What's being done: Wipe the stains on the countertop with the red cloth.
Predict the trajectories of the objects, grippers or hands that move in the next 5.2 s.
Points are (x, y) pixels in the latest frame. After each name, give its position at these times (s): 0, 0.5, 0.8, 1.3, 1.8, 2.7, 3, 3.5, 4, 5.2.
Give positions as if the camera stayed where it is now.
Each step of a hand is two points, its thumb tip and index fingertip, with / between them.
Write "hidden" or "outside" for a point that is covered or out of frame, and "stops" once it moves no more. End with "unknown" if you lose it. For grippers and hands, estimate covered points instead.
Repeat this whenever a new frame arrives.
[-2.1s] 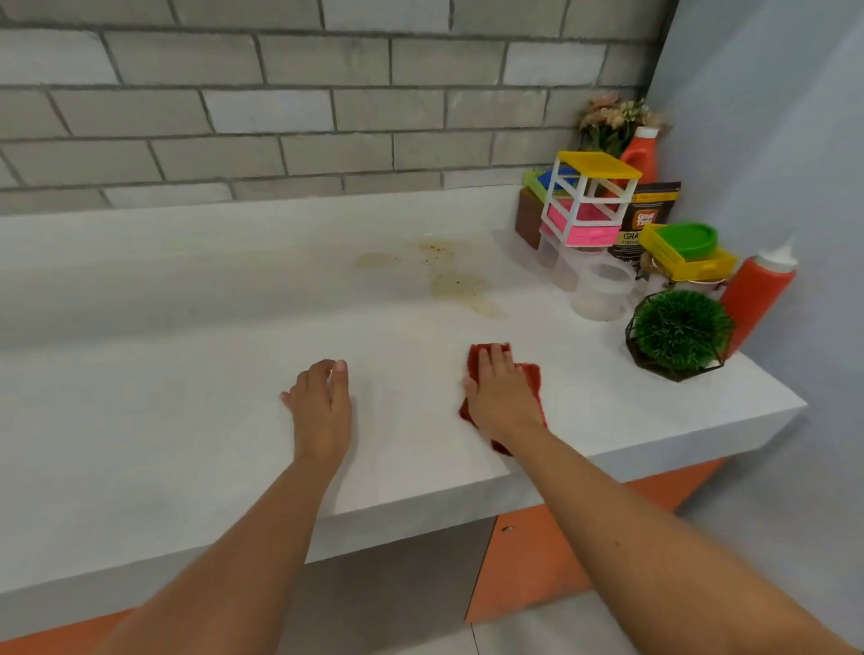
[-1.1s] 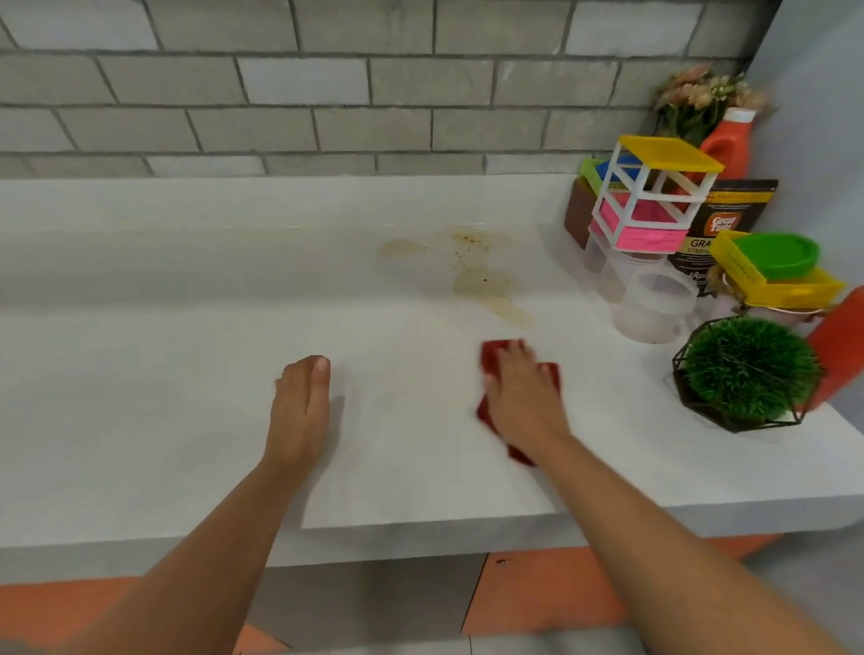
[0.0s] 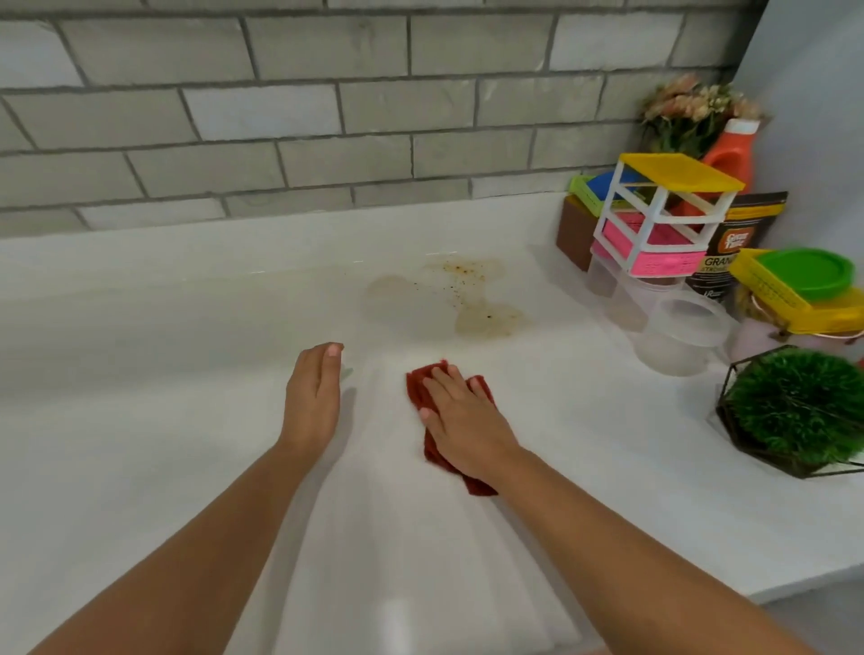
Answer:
red cloth: (455, 421) (436, 413) (531, 368) (477, 398) (459, 404) (523, 330) (441, 347) (473, 299) (490, 291) (516, 276)
left hand: (328, 346)/(342, 343) (327, 332)/(334, 335) (327, 331)/(337, 337) (326, 331)/(338, 335) (323, 317)/(332, 318) (335, 305)/(343, 311) (337, 306)/(344, 310) (328, 281)/(332, 281) (331, 288)/(339, 294) (336, 288)/(346, 294)
right hand: (428, 401)/(431, 366) (401, 390)/(413, 356) (508, 341)/(526, 322) (459, 377)/(463, 351) (437, 386)/(430, 358) (500, 308)/(510, 290) (411, 331)/(415, 307) (444, 280)/(458, 270) (471, 273)/(476, 265) (495, 256)/(503, 252)

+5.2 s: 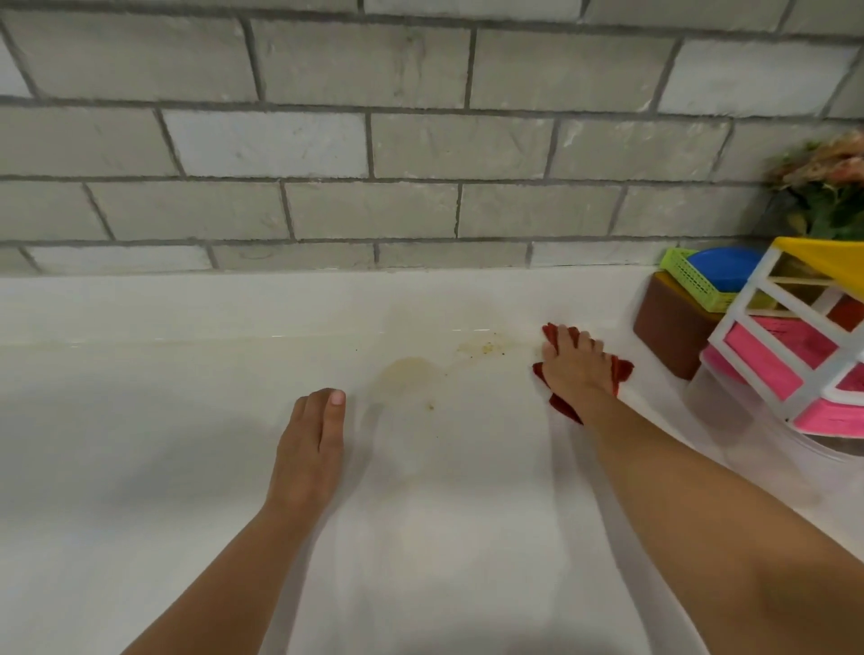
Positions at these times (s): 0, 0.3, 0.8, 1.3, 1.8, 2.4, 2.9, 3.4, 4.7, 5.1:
red cloth: (581, 373) (452, 375) (512, 358) (533, 366) (388, 355) (496, 355) (407, 464) (328, 386) (306, 628) (495, 496)
left hand: (333, 394)/(349, 398) (333, 393)/(349, 394) (332, 392)/(347, 392) (332, 390)/(348, 396) (315, 384)/(334, 393) (312, 385)/(311, 370) (293, 384)/(309, 373) (188, 397)/(219, 408) (117, 532)/(153, 500) (67, 622)/(118, 586)
right hand: (554, 344)/(563, 336) (431, 357)/(422, 342) (470, 339)/(488, 329) (524, 344)/(526, 346) (366, 336)/(356, 320) (487, 326)/(470, 316) (385, 459)/(375, 431) (301, 370)/(306, 358) (259, 645)/(264, 596) (465, 468)/(466, 434)

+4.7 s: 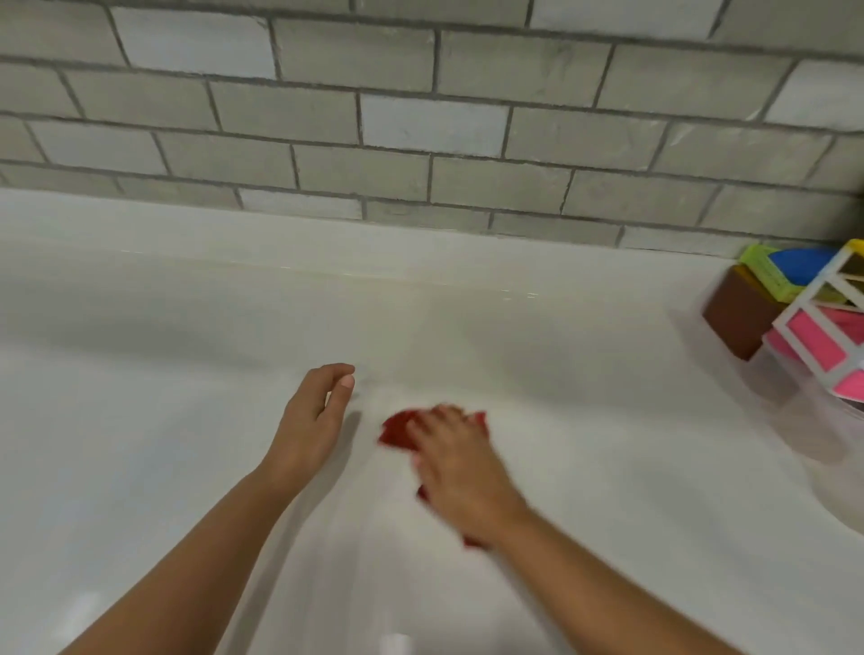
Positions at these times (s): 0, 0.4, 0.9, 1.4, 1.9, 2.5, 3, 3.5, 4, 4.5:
red cloth: (443, 462) (573, 414) (436, 614) outside (460, 601) (483, 479) (421, 435) (287, 388) (427, 303) (275, 288)
left hand: (345, 373)/(355, 363) (333, 409)/(349, 401) (267, 468)/(292, 458) (210, 556)/(243, 537) (111, 628)/(149, 603) (103, 442)/(133, 421) (186, 354)/(208, 338) (202, 304)/(213, 299) (172, 292)/(194, 293) (140, 289)/(176, 288)
right hand: (419, 460)/(411, 442) (553, 390)/(553, 369) (395, 616)/(377, 576) outside (409, 593)/(436, 554) (449, 448)/(482, 439) (390, 402)/(408, 388) (251, 367)/(263, 352) (401, 285)/(431, 292) (245, 271)/(266, 270)

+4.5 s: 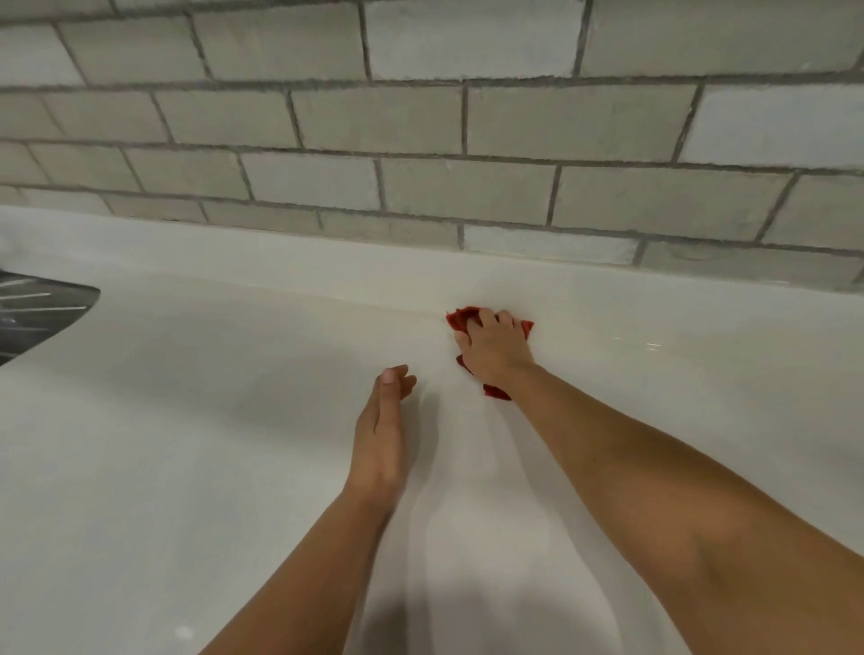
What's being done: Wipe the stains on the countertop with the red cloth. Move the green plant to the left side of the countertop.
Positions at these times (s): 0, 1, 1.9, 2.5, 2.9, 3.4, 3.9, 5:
red cloth: (489, 348) (605, 392) (698, 615) outside outside stops
left hand: (382, 371)/(407, 361) (357, 399)/(396, 395) outside unknown
right hand: (461, 329)/(474, 324) (587, 377)/(581, 350) (686, 635)/(679, 565) outside unknown

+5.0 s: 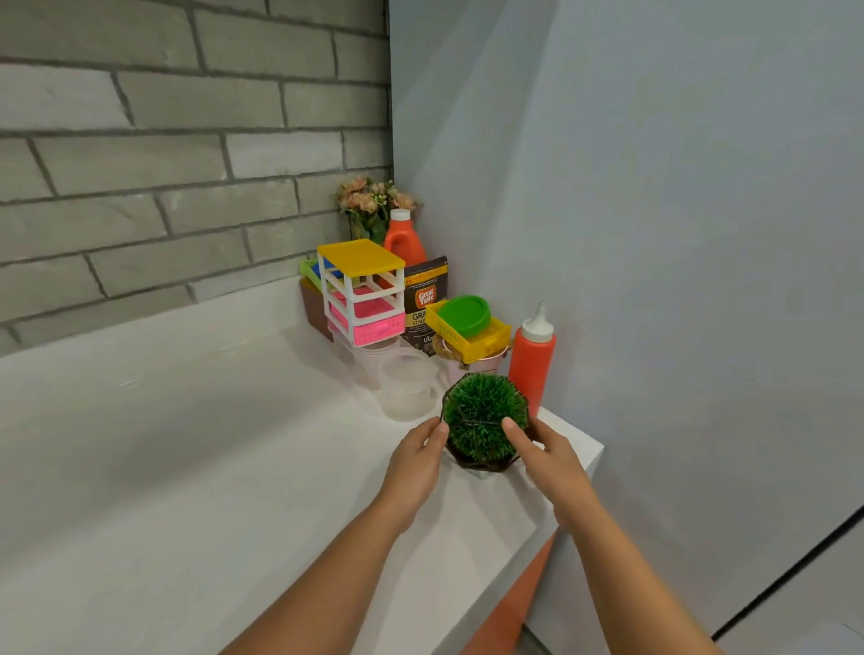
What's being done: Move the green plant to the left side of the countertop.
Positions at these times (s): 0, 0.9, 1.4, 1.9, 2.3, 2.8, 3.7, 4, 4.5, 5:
green plant in geometric wire pot: (485, 421) (358, 466) outside outside hidden hidden hidden hidden hidden hidden
left hand: (443, 421)/(444, 414) (310, 470)/(315, 485) outside unknown
right hand: (505, 415)/(508, 406) (381, 454)/(382, 467) outside unknown

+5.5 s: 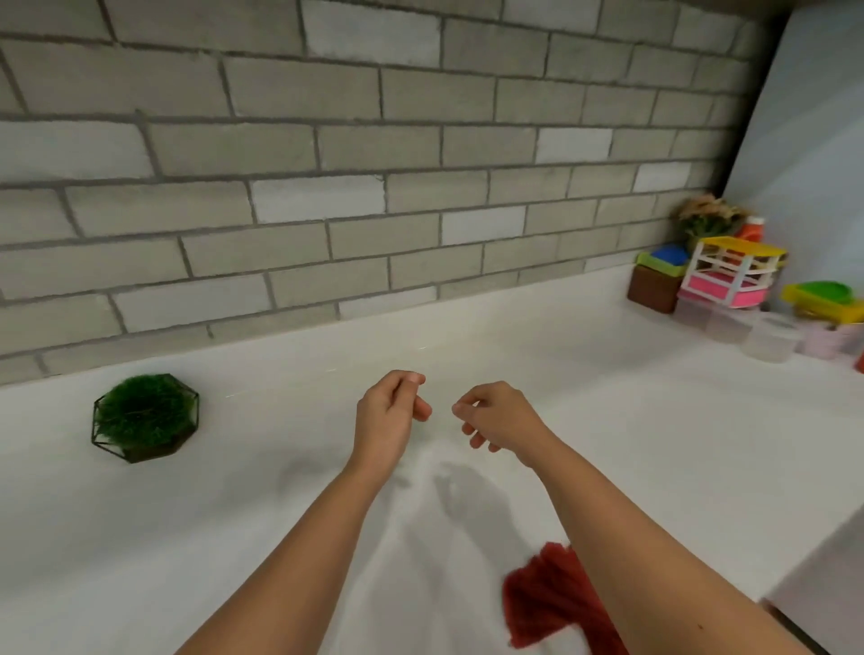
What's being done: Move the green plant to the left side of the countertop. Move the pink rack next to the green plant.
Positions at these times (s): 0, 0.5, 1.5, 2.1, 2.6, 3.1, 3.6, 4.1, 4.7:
pink and white rack with yellow top: (732, 273) (732, 273) (732, 273) (732, 273) (747, 271) (737, 266) (672, 275) (571, 313) (426, 370)
left hand: (409, 377)/(429, 382) (637, 395)/(658, 404) (745, 318)/(755, 325) (760, 278)/(761, 283) (772, 252)/(749, 251) (767, 251)/(747, 247) (698, 260)/(683, 256) (600, 298)/(590, 292) (438, 358)/(439, 349)
right hand: (455, 404)/(454, 412) (704, 439)/(692, 445) (822, 323)/(810, 328) (812, 251)/(807, 255) (796, 241)/(793, 242) (786, 237)/(772, 238) (720, 248)/(706, 245) (621, 278)/(602, 275) (474, 324)/(448, 338)

